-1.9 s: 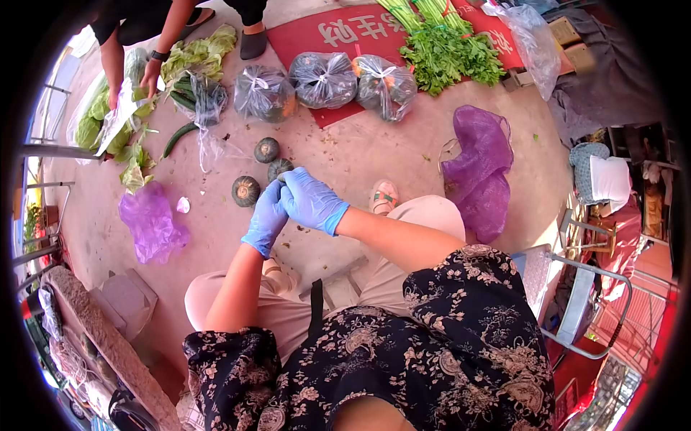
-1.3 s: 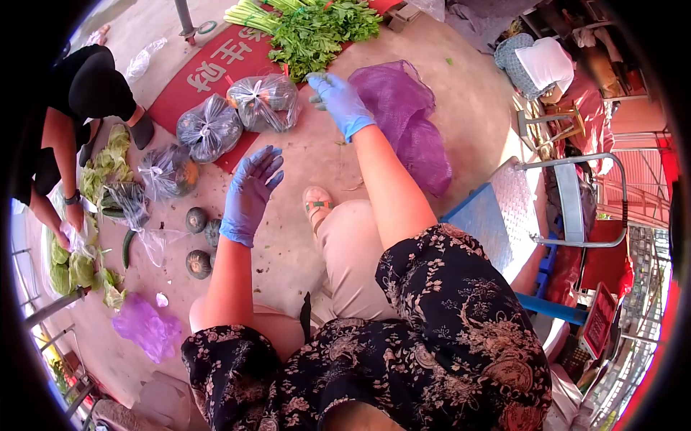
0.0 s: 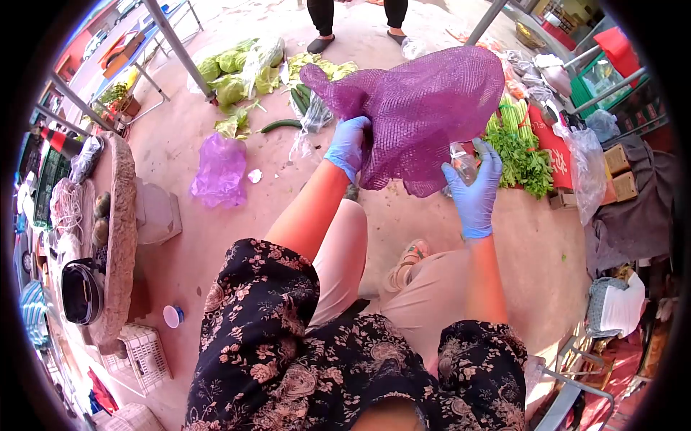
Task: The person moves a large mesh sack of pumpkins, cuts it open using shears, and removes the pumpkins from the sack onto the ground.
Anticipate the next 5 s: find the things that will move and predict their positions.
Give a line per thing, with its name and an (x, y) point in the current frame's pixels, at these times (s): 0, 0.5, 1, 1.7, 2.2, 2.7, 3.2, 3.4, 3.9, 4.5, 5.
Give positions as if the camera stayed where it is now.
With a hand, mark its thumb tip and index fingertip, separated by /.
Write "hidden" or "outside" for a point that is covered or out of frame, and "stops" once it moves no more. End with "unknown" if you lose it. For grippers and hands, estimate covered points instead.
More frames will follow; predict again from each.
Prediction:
purple mesh sack: (419, 113) (218, 213) (210, 218) (205, 257) (181, 272) (189, 263) stops
bundle of white plastic bags: hidden hidden hidden hidden (334, 238) (334, 238) (370, 237) (371, 234) (361, 215) (345, 176) (343, 142)
left hand: (370, 117)/(379, 114) (182, 224)/(189, 211) (165, 289)/(168, 279) (184, 270)/(187, 260) (172, 287)/(173, 284) (182, 218)/(182, 207) (322, 174)/(329, 175) (341, 172)/(348, 171) (343, 174)/(347, 174) (340, 185)/(343, 177) (339, 142)/(343, 138)
right hand: (446, 167)/(480, 143) (184, 227)/(187, 201) (204, 211)/(204, 206) (190, 289)/(186, 277) (192, 286)/(194, 275) (232, 191)/(230, 189) (373, 231)/(386, 238) (367, 232)/(389, 242) (372, 211)/(370, 211) (362, 192)/(368, 195) (371, 171)/(350, 179)

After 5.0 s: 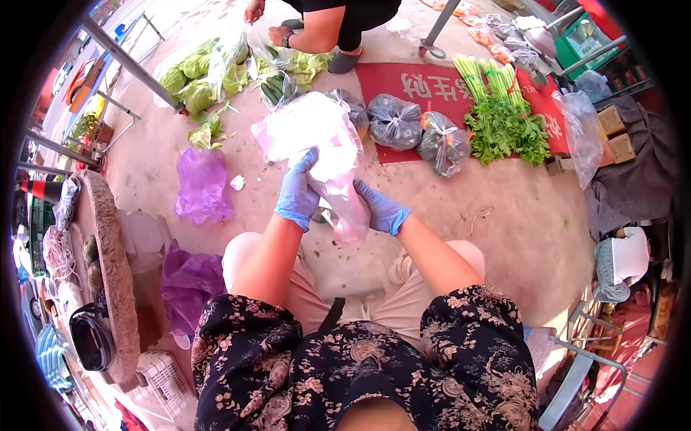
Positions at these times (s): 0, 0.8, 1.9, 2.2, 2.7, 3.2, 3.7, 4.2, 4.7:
bundle of white plastic bags: (318, 151) (361, 104) (365, 113) (421, 123) (427, 109) (283, 102) (296, 115) (321, 156) (396, 106)
left hand: (314, 151)/(319, 143) (255, 114)/(291, 88) (255, 103)/(292, 78) (327, 96)/(367, 84) (408, 111)/(417, 100) (272, 152)/(277, 140) (213, 154)/(222, 149) (251, 132)/(261, 128) (360, 113)/(372, 119)
right hand: (357, 179)/(334, 187) (378, 118)/(372, 110) (383, 107)/(376, 98) (443, 122)/(435, 113) (435, 116)/(431, 106) (295, 146)/(300, 139) (274, 149)/(278, 145) (307, 167)/(309, 163) (392, 116)/(400, 117)

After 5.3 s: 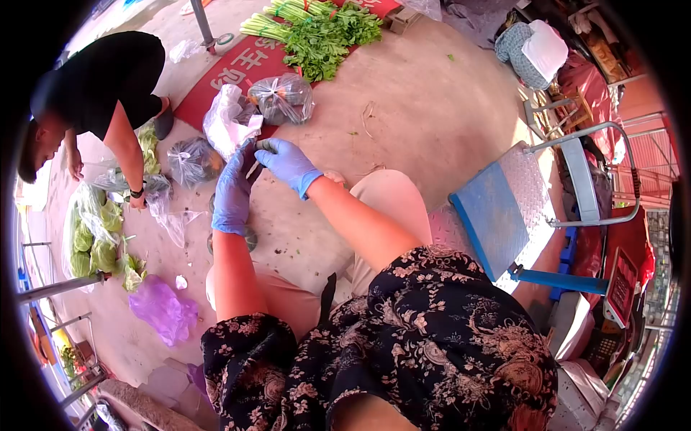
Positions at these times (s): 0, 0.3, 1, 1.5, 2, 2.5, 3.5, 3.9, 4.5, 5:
left hand: (238, 156)/(249, 142) (272, 179)/(276, 160) (301, 152)/(299, 147) (310, 156)/(310, 158) outside outside unknown
right hand: (258, 155)/(258, 149) (285, 174)/(283, 166) (304, 160)/(301, 144) (312, 167)/(316, 170) outside/(455, 6) outside (599, 23)/(591, 22) (605, 40)/(599, 40) (622, 81)/(616, 81) (629, 96)/(625, 96)

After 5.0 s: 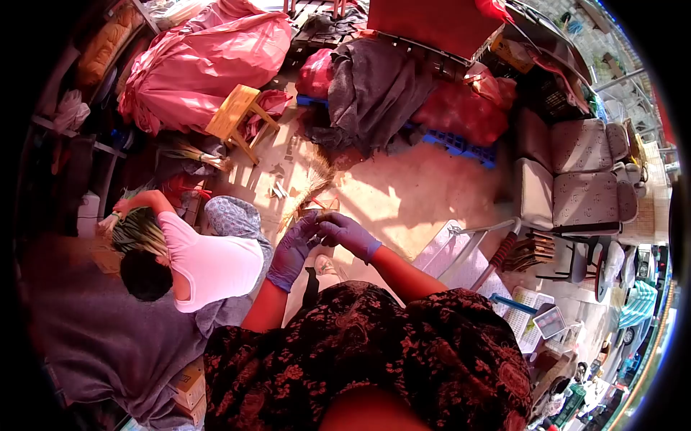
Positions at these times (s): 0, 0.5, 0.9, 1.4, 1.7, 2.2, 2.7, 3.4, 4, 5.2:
large full red mesh sack: (317, 73) (317, 73) (317, 73) (317, 73) (317, 73) (317, 73) (317, 73) (317, 73) (359, 80) (341, 92)
dark gray blanket: (373, 95) (373, 95) (373, 95) (373, 95) (373, 95) (382, 85) (438, 98) (459, 119) stops
left hand: (298, 227)/(315, 212) (318, 133)/(329, 129) (327, 93)/(332, 91) (306, 87)/(314, 88) (293, 88)/(301, 89) (310, 104)/(315, 101) (336, 94)/(341, 92) (358, 92)/(363, 92) (357, 104)/(362, 104) (348, 118)/(358, 116)
right hand: (323, 224)/(316, 223) (338, 126)/(334, 132) (343, 85)/(343, 90) (334, 88)/(334, 82) (332, 94)/(321, 84) (348, 89)/(346, 89) (435, 70)/(439, 70) (408, 85)/(415, 87) (404, 78)/(403, 84) (363, 105)/(357, 110)

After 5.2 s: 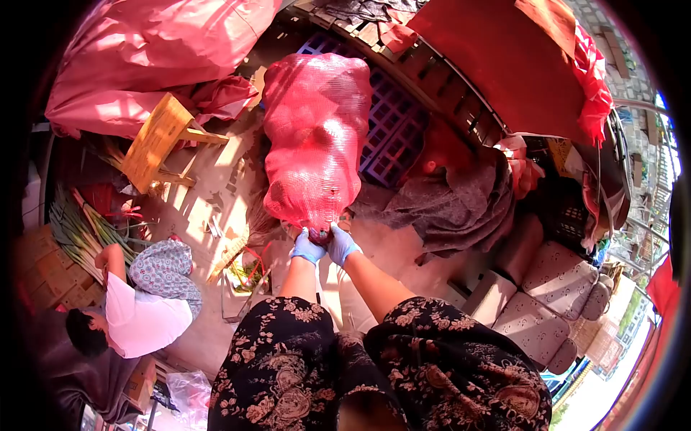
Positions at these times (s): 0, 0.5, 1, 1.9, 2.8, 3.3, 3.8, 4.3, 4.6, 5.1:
large full red mesh sack: (315, 138) (322, 161) (324, 210) (327, 250) (318, 282) (320, 324) (307, 351) (300, 358) (291, 362) (283, 379)
left hand: (303, 227)/(320, 222) (317, 248)/(330, 243) (315, 296)/(326, 292) (318, 327)/(326, 325) (307, 348)/(316, 346) (308, 370)/(315, 368) (292, 390)/(299, 389) (279, 401)/(287, 400) (265, 406)/(272, 404) (270, 416)/(276, 414)
right hand: (330, 221)/(319, 220) (343, 247)/(330, 247) (337, 299)/(326, 298) (339, 334)/(331, 332) (328, 356)/(321, 355) (326, 382)/(320, 379) (308, 401)/(302, 399) (292, 407)/(286, 406) (279, 413)/(274, 410) (281, 421)/(277, 420)

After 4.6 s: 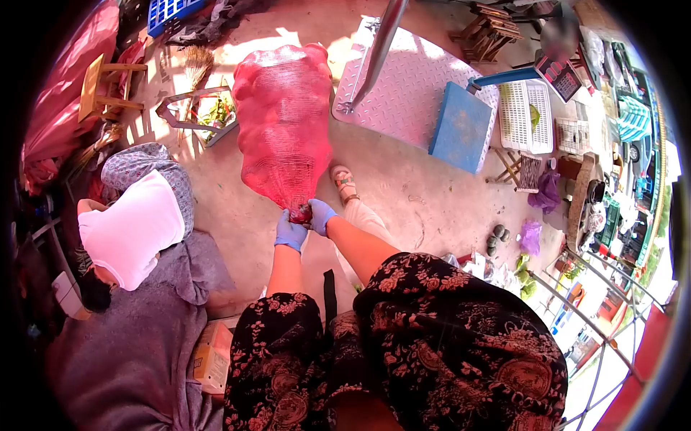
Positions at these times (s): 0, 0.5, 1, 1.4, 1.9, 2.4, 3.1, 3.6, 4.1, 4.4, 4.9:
large full red mesh sack: (284, 121) (301, 166) (306, 197) (323, 213) (339, 219) (352, 235) (343, 212) (346, 211) (357, 233) (370, 252) (400, 261)
metal platform cart: (410, 95) (410, 95) (410, 95) (410, 95) (410, 95) (410, 95) (428, 145) (427, 129) (410, 118) stops
left hand: (285, 207)/(298, 201) (328, 246)/(336, 237) (341, 259)/(348, 248) (370, 256)/(373, 245) (391, 262)/(393, 250) (395, 271)/(396, 263) (381, 273)/(379, 268) (391, 261)/(389, 255) (394, 261)/(392, 256) (406, 259)/(407, 253) (440, 256)/(441, 252)
right hand: (307, 201)/(298, 203) (343, 237)/(336, 241) (356, 251)/(350, 256) (379, 244)/(373, 250) (392, 238)/(389, 242) (407, 264)/(403, 267) (399, 188)/(400, 180) (387, 130)/(391, 121) (398, 246)/(404, 242) (397, 238)/(396, 240) (433, 237)/(432, 234)

